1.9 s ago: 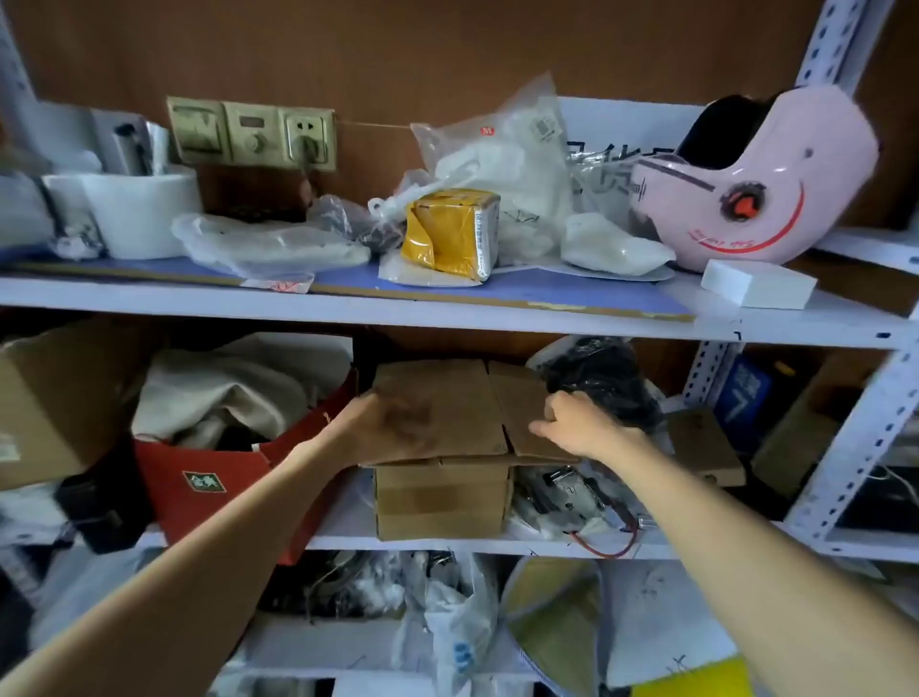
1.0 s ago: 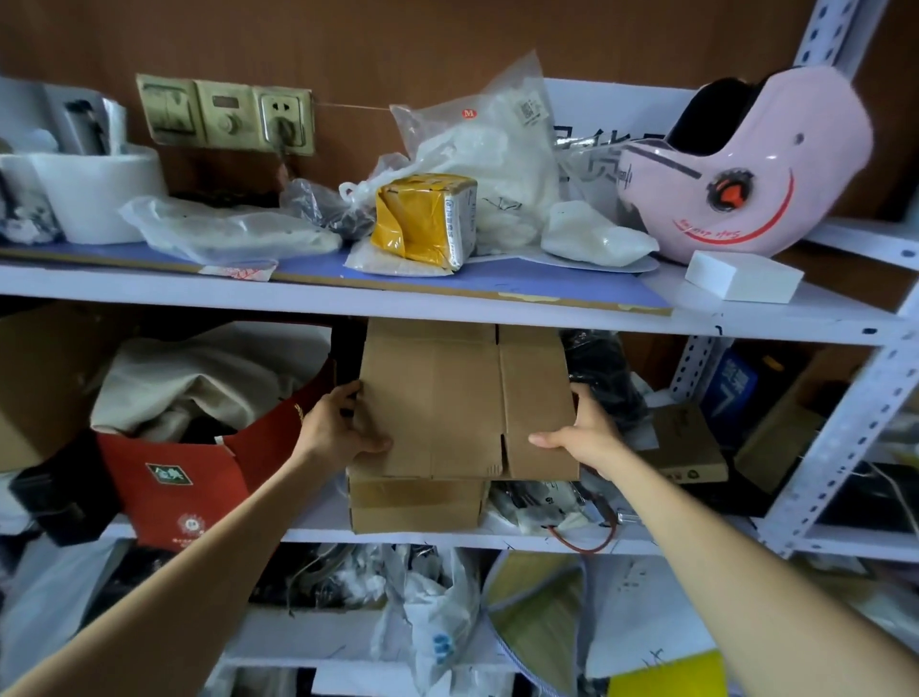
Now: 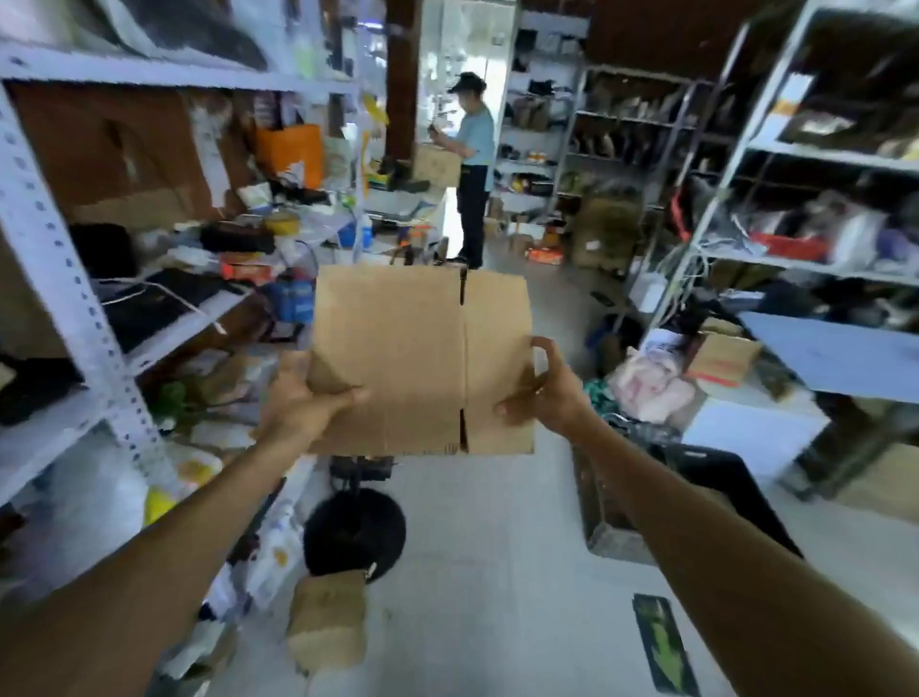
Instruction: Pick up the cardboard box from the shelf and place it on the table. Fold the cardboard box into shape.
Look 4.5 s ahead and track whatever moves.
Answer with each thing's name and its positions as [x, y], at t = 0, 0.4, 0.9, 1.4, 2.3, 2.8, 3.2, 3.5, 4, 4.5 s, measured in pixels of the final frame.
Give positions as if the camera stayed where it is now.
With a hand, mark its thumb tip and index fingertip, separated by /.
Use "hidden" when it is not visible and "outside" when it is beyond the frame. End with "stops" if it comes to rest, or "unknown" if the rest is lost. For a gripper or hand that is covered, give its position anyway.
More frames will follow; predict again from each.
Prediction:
brown cardboard box: [422, 361] [820, 424] outside outside outside outside outside [917, 332] [899, 361] [900, 356]
left hand: [375, 391]/[324, 367] [747, 428]/[701, 381] outside/[899, 406] outside outside outside outside/[899, 325] [906, 337]/[876, 334] [891, 361]/[859, 356] [901, 356]/[867, 351]
right hand: [496, 415]/[525, 347] [911, 511]/outside outside outside outside outside outside outside outside outside

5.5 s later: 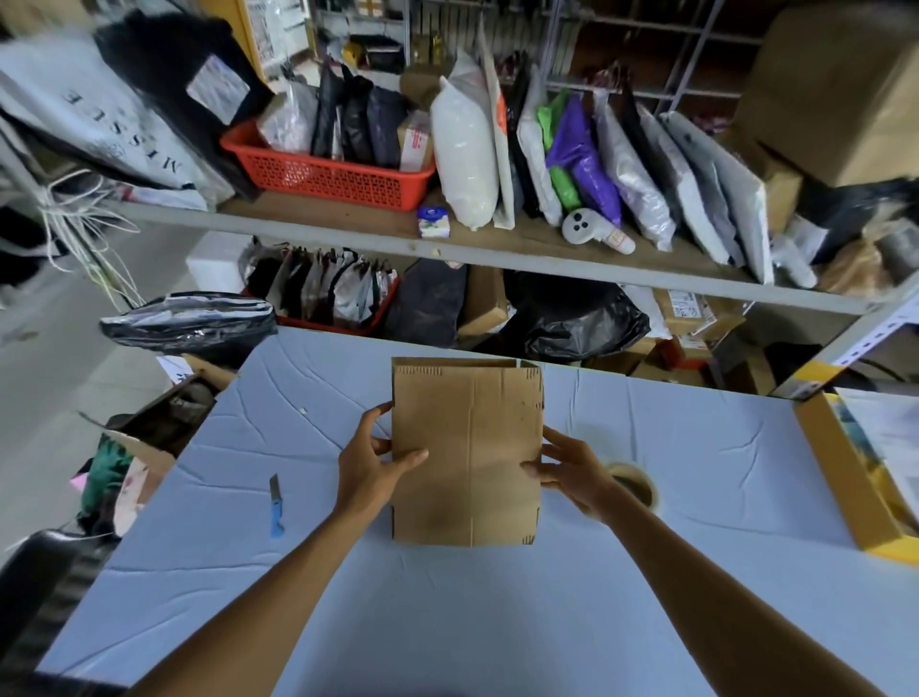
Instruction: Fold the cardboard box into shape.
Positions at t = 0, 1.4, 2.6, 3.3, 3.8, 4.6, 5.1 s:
brown cardboard box: [467, 451] [470, 449] [471, 454] [467, 462] [476, 465] [489, 461] [489, 464]
left hand: [427, 446]/[393, 402] [421, 423]/[415, 417] [424, 431]/[398, 382] [416, 434]/[407, 418] [426, 436]/[415, 423] [441, 436]/[431, 422] [445, 439]/[433, 425]
right hand: [524, 473]/[523, 423] [535, 446]/[533, 411] [551, 450]/[546, 381] [532, 452]/[530, 421] [537, 449]/[541, 429] [548, 450]/[554, 433] [552, 452]/[555, 437]

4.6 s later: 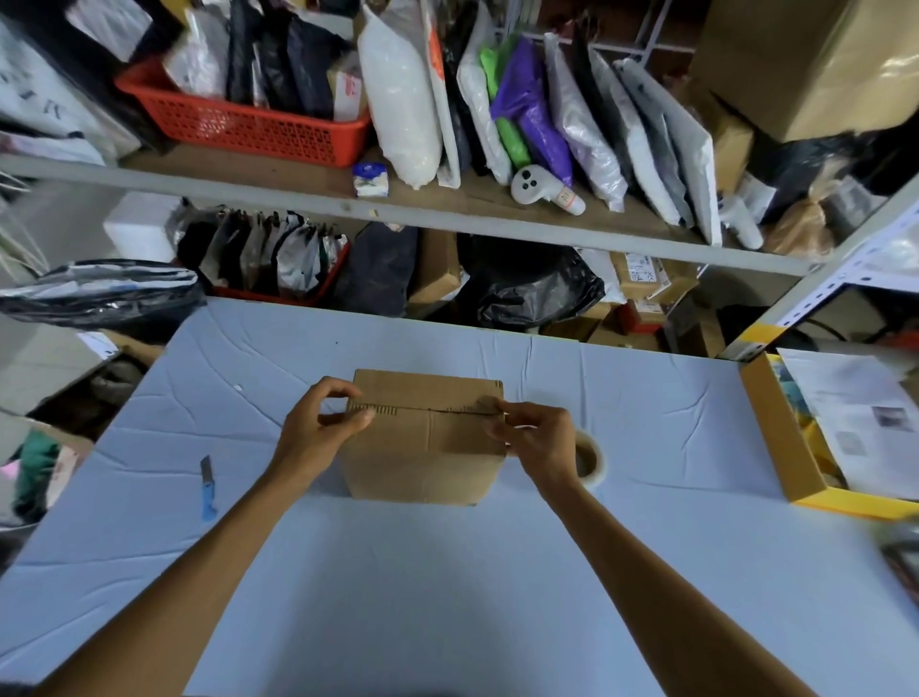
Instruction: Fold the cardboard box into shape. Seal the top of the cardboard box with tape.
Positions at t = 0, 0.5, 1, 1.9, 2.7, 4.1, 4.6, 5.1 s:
roll of clear packing tape: [583, 458] [583, 458] [583, 458] [568, 459] [551, 343] [464, 370] [452, 351] [474, 378]
left hand: [371, 411]/[360, 397] [375, 414]/[362, 400] [379, 406]/[364, 388] [393, 370]/[392, 350] [500, 315]/[504, 278] [395, 352]/[395, 351] [387, 318]/[395, 329] [362, 331]/[369, 333]
right hand: [486, 422]/[492, 404] [490, 423]/[494, 408] [498, 417]/[503, 396] [582, 487]/[576, 463] [589, 374]/[576, 361] [502, 333]/[480, 302] [453, 413]/[473, 324] [470, 398]/[476, 370]

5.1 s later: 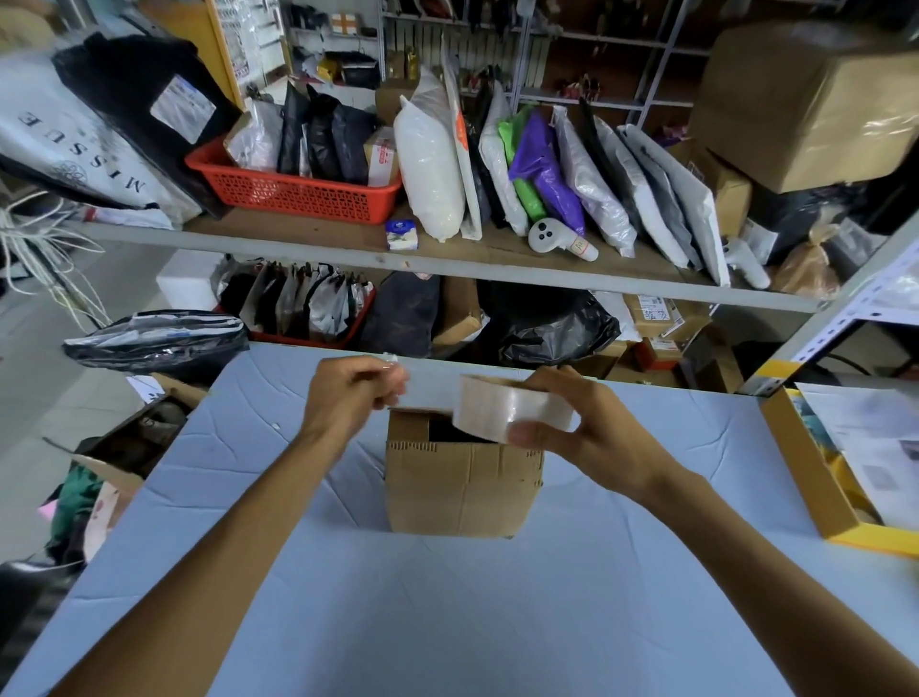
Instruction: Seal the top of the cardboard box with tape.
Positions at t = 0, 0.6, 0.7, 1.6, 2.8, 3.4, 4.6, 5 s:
roll of clear packing tape: [514, 411] [578, 440] [574, 451] [579, 450] [571, 458] [585, 460] [584, 455] [578, 462]
left hand: [405, 371]/[412, 373] [383, 396]/[383, 377] [375, 397]/[377, 391] [389, 446]/[374, 442] [397, 452]/[375, 435] [393, 428]/[385, 428] [410, 428]/[397, 435] [407, 428]/[397, 443]
right hand: [509, 430]/[512, 405] [569, 425]/[567, 422] [565, 450]/[564, 439] [535, 437]/[586, 434] [524, 446]/[533, 390] [529, 447]/[528, 432] [533, 422]/[550, 422] [532, 434]/[553, 432]

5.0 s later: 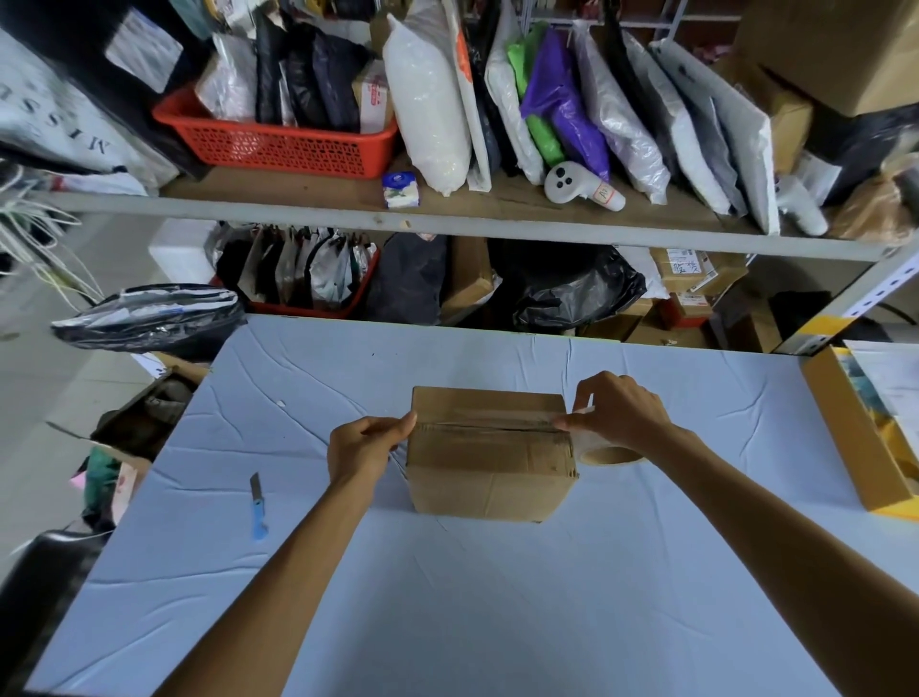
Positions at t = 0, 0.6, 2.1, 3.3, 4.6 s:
brown cardboard box: [490, 451] [491, 451] [463, 449] [457, 446] [470, 446]
roll of clear packing tape: [603, 443] [600, 439] [579, 443] [583, 443] [613, 481]
left hand: [414, 410]/[404, 426] [411, 418]/[369, 388] [405, 418]/[390, 393] [532, 434]/[514, 411] [552, 466]/[545, 431]
right hand: [552, 413]/[575, 409] [548, 415]/[572, 411] [543, 416]/[555, 414] [553, 440]/[550, 418] [576, 455]/[569, 445]

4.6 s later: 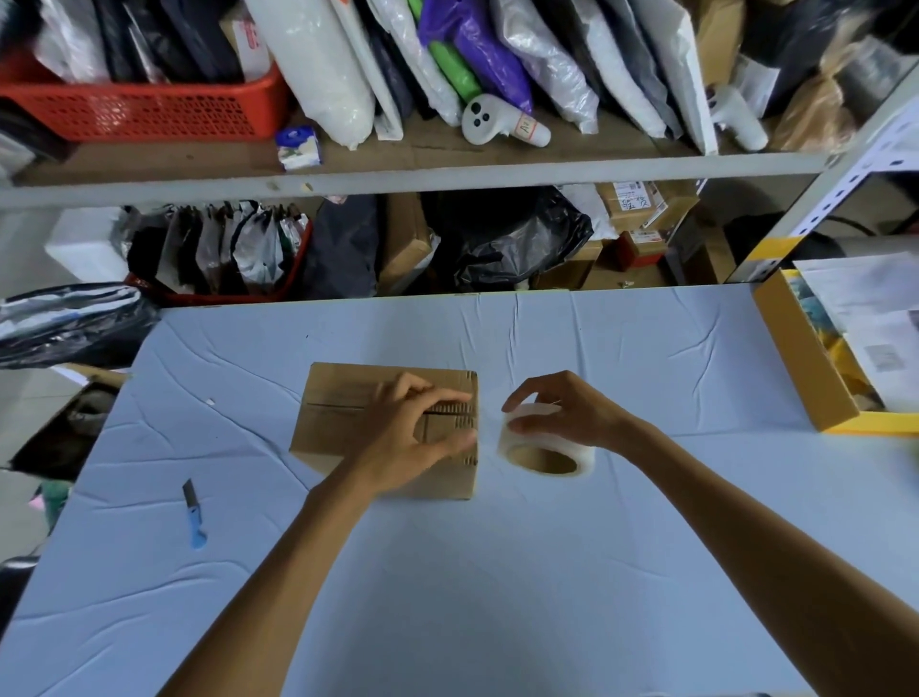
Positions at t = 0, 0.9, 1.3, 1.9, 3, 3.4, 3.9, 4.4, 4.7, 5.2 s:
roll of clear packing tape: [547, 444] [563, 439] [571, 455] [581, 486] [567, 484] [571, 479] [567, 478] [556, 477] [548, 475] [562, 483]
left hand: [477, 439]/[471, 401] [469, 446]/[450, 390] [464, 453]/[449, 392] [459, 452]/[442, 390] [457, 450]/[446, 389] [459, 452]/[448, 386] [466, 438]/[446, 381] [436, 453]/[423, 391] [412, 450]/[400, 391] [396, 444]/[379, 391]
right hand: [506, 422]/[501, 412] [509, 428]/[501, 408] [510, 456]/[514, 434] [517, 454]/[528, 458] [532, 449]/[531, 451] [532, 443]/[534, 448] [527, 438]/[528, 446] [512, 438]/[516, 447] [503, 437]/[507, 445] [515, 438]/[522, 452]

